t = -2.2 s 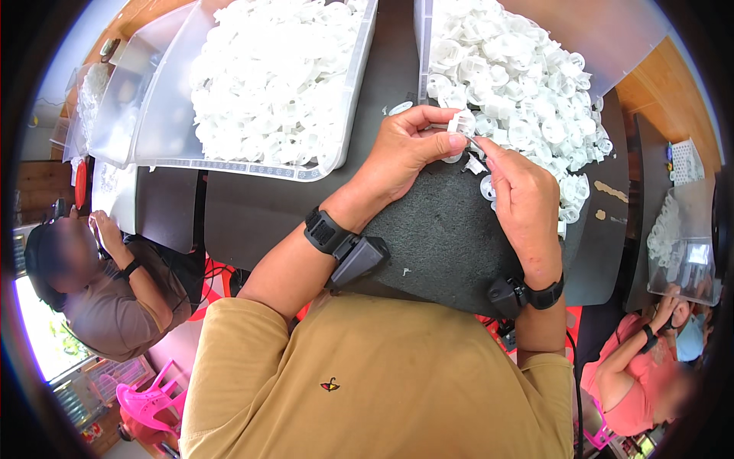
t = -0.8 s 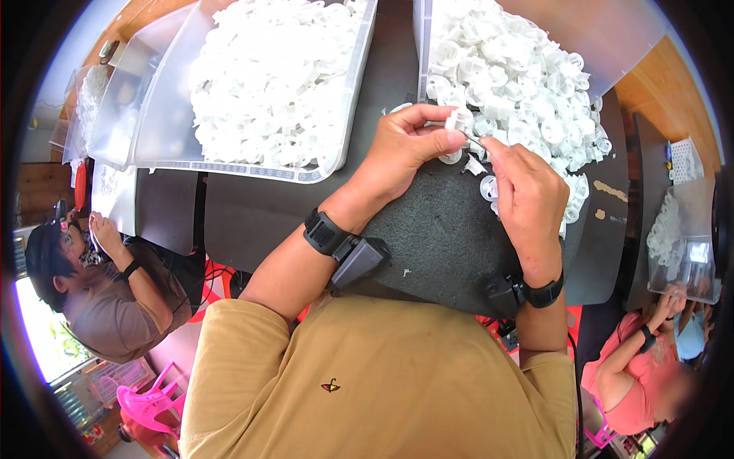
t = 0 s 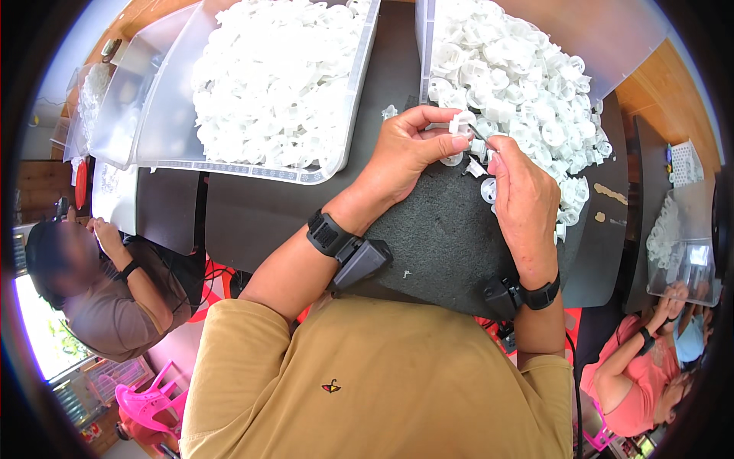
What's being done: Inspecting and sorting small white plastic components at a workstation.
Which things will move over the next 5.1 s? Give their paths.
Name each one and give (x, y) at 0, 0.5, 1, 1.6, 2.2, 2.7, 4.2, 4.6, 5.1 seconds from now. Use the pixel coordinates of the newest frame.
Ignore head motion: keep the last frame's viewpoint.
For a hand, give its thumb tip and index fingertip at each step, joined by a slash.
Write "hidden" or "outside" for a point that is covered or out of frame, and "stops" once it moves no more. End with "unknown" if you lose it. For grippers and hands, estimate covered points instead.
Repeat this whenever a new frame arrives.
thin metal hand tool: (481, 137) (479, 141) (477, 155) (513, 135) (483, 147) (478, 150) (480, 139) stops
small white plastic component: (462, 125) (461, 129) (468, 140) (483, 151) (465, 133) (465, 136) (460, 128) stops
left hand: (462, 140)/(460, 115) (461, 143)/(459, 120) (466, 153)/(466, 132) (480, 168)/(485, 138) (463, 148)/(463, 119) (462, 156)/(465, 125) (459, 142)/(460, 113) stops
right hand: (500, 160)/(495, 145) (502, 170)/(491, 141) (501, 172)/(492, 156) (495, 156)/(497, 154) (507, 174)/(489, 148) (501, 174)/(487, 147) (505, 172)/(491, 138) (507, 169)/(495, 138) (504, 177)/(492, 140)

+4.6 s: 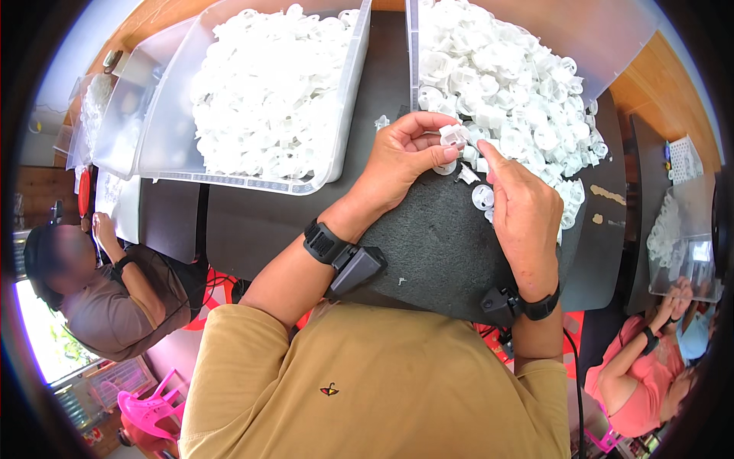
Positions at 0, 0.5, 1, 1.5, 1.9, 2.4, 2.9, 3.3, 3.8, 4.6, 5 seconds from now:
thin metal hand tool: (475, 147) (473, 149) (474, 153) (475, 149) (474, 151) (477, 147) (468, 157) (488, 155) (468, 160) (499, 145) (516, 138)
small white plastic component: hidden hidden hidden hidden hidden hidden hidden hidden (470, 173) (478, 147) (482, 159)
left hand: (454, 152)/(452, 122) (454, 153)/(452, 124) (456, 159)/(454, 130) (455, 154)/(452, 125) (457, 158)/(455, 128) (456, 154)/(452, 125) (458, 159)/(457, 132) (452, 153)/(447, 122) (231, 79)/(174, 27) (466, 158)/(467, 131) (475, 178)/(479, 146)
right hand: (499, 175)/(486, 144) (497, 183)/(483, 146) (501, 187)/(487, 154) (500, 180)/(490, 147) (498, 186)/(487, 153) (505, 177)/(493, 149) (492, 183)/(481, 155) (493, 176)/(498, 163) (475, 178)/(483, 172) (491, 163)/(496, 142) (490, 155)/(491, 157)

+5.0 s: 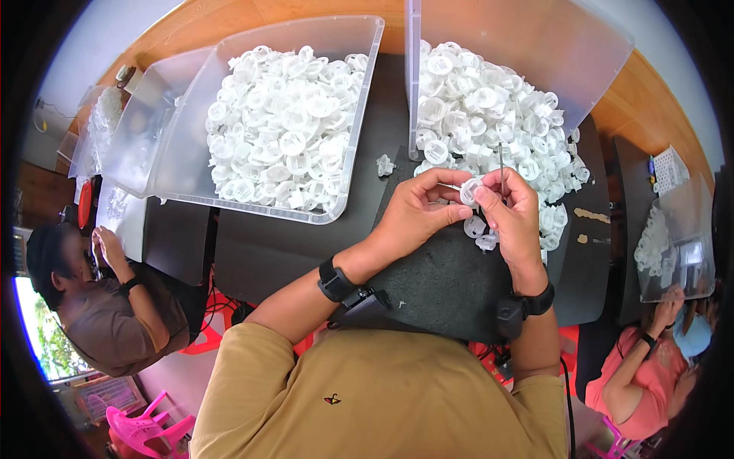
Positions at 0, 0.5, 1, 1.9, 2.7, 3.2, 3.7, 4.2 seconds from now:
thin metal hand tool: (501, 171) (495, 170) (490, 167) (467, 178) stops
small white plastic component: (471, 192) (469, 195) (456, 181) stops
left hand: (466, 209)/(468, 181) (465, 204)/(469, 183) (451, 186)/(455, 167) (447, 182)/(450, 168) unknown

